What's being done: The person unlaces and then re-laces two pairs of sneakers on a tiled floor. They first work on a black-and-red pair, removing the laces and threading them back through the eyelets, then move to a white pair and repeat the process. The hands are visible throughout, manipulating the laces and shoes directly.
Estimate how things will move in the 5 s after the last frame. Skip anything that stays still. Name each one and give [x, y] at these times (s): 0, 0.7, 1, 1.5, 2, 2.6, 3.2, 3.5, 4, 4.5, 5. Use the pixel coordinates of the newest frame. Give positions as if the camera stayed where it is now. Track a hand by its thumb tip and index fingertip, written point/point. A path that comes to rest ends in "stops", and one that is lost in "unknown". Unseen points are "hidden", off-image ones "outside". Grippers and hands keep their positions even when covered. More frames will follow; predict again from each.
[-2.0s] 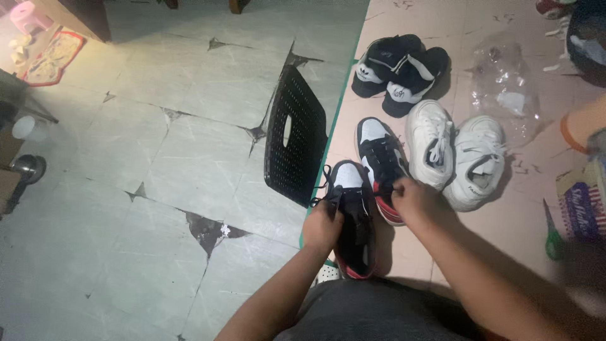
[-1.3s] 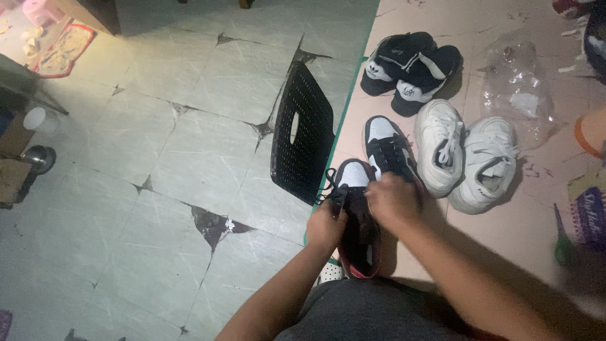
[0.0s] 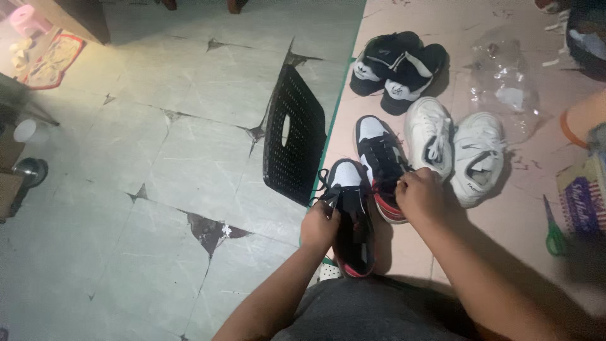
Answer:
black shoelace: [358, 191] [345, 192] [345, 192] [324, 179] [325, 178] [323, 182] [324, 196] [347, 195] [335, 196] [326, 200] [335, 198]
left hand: [336, 211]/[328, 212] [334, 205]/[327, 206] [326, 204]/[320, 208] [351, 201]/[355, 194] [339, 195]/[340, 192] [352, 206]/[352, 198] [300, 185]/[298, 186] [339, 196]/[337, 190] [330, 192]/[329, 187] [308, 184]/[305, 183] [347, 217]/[334, 205]
right hand: [397, 179]/[401, 173] [373, 205]/[372, 207] [376, 206]/[373, 200] [368, 209]/[367, 212] [369, 210]/[367, 207] [367, 213]/[367, 209] [363, 213]/[363, 206] [363, 213]/[363, 209] [366, 213]/[365, 209] [365, 213]/[370, 203] [352, 204]/[353, 203]

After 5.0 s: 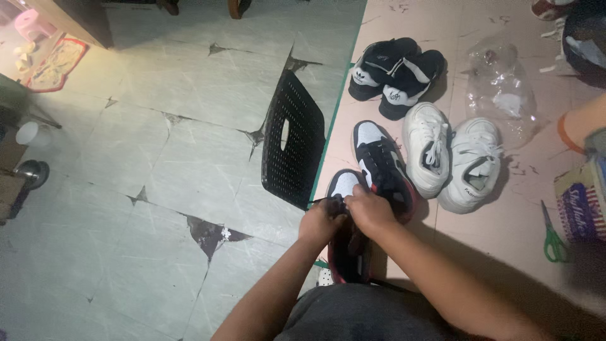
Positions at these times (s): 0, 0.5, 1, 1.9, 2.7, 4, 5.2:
black shoelace: [333, 200] [334, 199] [353, 197] [356, 196] [340, 196] [352, 197] [374, 188]
left hand: [345, 218]/[333, 206] [333, 212]/[330, 209] [331, 211]/[327, 207] [331, 209]/[328, 206] [331, 210]/[327, 209] [332, 209]/[328, 209] [333, 207]/[320, 205]
right hand: [350, 205]/[351, 205] [348, 209]/[347, 207] [389, 189]/[396, 183] [406, 187]/[413, 189] [348, 203]/[349, 203] [371, 197]/[362, 189] [427, 167]/[428, 164]

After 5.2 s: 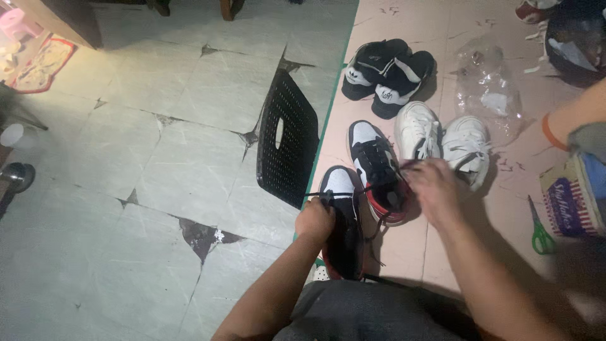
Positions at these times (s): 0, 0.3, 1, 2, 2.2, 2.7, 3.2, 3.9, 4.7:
black, white and red sneaker: [342, 224] [341, 223] [342, 225] [342, 227] [341, 226] [338, 224] [341, 227] [338, 222] [345, 148]
black, white and red sneaker: [378, 171] [378, 171] [378, 171] [378, 171] [378, 171] [378, 171] [378, 171] [377, 175] [386, 207]
black shoelace: [369, 189] [354, 193] [384, 187] [504, 210] [527, 220] [453, 191] [337, 188] [340, 198] [351, 126]
black shoelace: [375, 158] [375, 158] [375, 158] [375, 158] [375, 158] [375, 158] [375, 158] [375, 158] [386, 188]
left hand: [329, 207]/[316, 205] [327, 206]/[316, 206] [330, 209]/[316, 207] [331, 208]/[317, 206] [327, 203]/[318, 203] [387, 216]/[391, 195] [331, 180]/[340, 177] [331, 238]/[318, 226] [324, 151]/[322, 154]
right hand: [421, 167]/[422, 164] [356, 194]/[358, 188] [417, 173]/[414, 173] outside/[583, 192] outside [511, 133]/[482, 143] [361, 199]/[353, 205] [394, 201]/[397, 212] [409, 253]/[404, 256]

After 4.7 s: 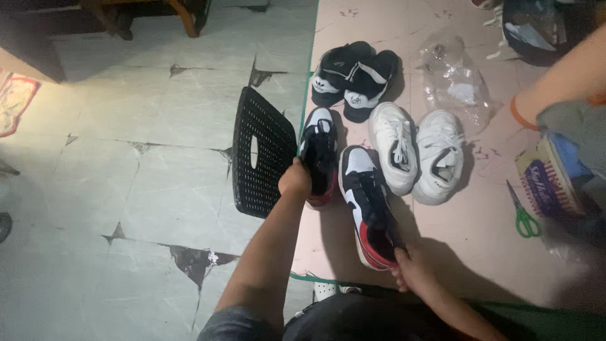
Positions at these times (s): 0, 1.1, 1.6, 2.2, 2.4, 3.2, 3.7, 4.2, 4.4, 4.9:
black, white and red sneaker: [369, 208] [354, 238] [355, 240] [354, 234] stops
black shoelace: [367, 189] [354, 223] [354, 222] [357, 222] [356, 221] [352, 219] [345, 220] [352, 222] stops
left hand: [300, 163]/[299, 165] [341, 258]/[337, 236] [348, 244]/[348, 234] [347, 241]/[351, 233] [348, 242]/[353, 235] [349, 240]/[351, 237] [348, 242]/[347, 241] [348, 241]/[346, 241] [347, 242]/[347, 241] [280, 221]/[282, 218]
right hand: [398, 251]/[394, 254] [363, 255]/[359, 236] [366, 229]/[361, 225] [384, 218]/[378, 216] [379, 240]/[376, 250] [354, 239]/[355, 235] [346, 221]/[348, 219] [360, 245]/[363, 240] [353, 244]/[359, 237] [424, 209]/[420, 219]

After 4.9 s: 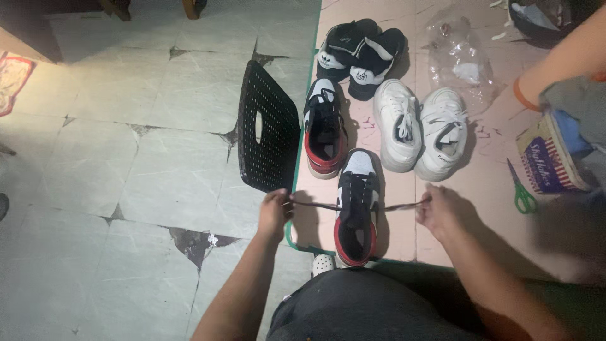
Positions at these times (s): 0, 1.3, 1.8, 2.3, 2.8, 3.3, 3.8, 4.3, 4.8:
black shoelace: [358, 197] [361, 192] [360, 187] [346, 195] [361, 187] [352, 191] [355, 189] [359, 191] [356, 184]
left hand: [284, 192]/[286, 191] [346, 212]/[336, 205] [360, 211]/[361, 206] [320, 194]/[316, 188] [358, 209]/[362, 205] [335, 199]/[324, 187] [342, 209]/[337, 208] stops
right hand: [427, 184]/[422, 193] [372, 217]/[382, 214] [370, 219]/[376, 214] [367, 217]/[378, 214] [369, 218]/[377, 216] [362, 215]/[365, 200] [351, 213]/[354, 203] [386, 198]/[389, 201] [350, 208]/[351, 204]

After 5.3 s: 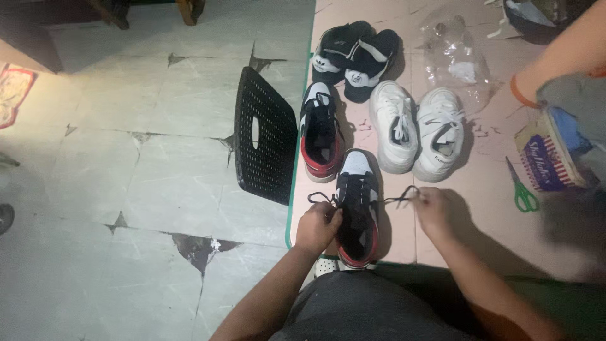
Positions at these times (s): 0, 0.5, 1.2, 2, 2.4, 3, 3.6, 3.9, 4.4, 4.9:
left hand: [340, 212]/[333, 213] [342, 209]/[332, 207] [347, 207]/[350, 195] [356, 210]/[361, 194] [357, 201]/[355, 197] [360, 206]/[362, 198] [350, 197]/[346, 193] [356, 205]/[349, 200] [330, 215]/[324, 207] [348, 208]/[347, 198]
right hand: [409, 196]/[412, 195] [371, 208]/[379, 211] [372, 210]/[374, 216] stops

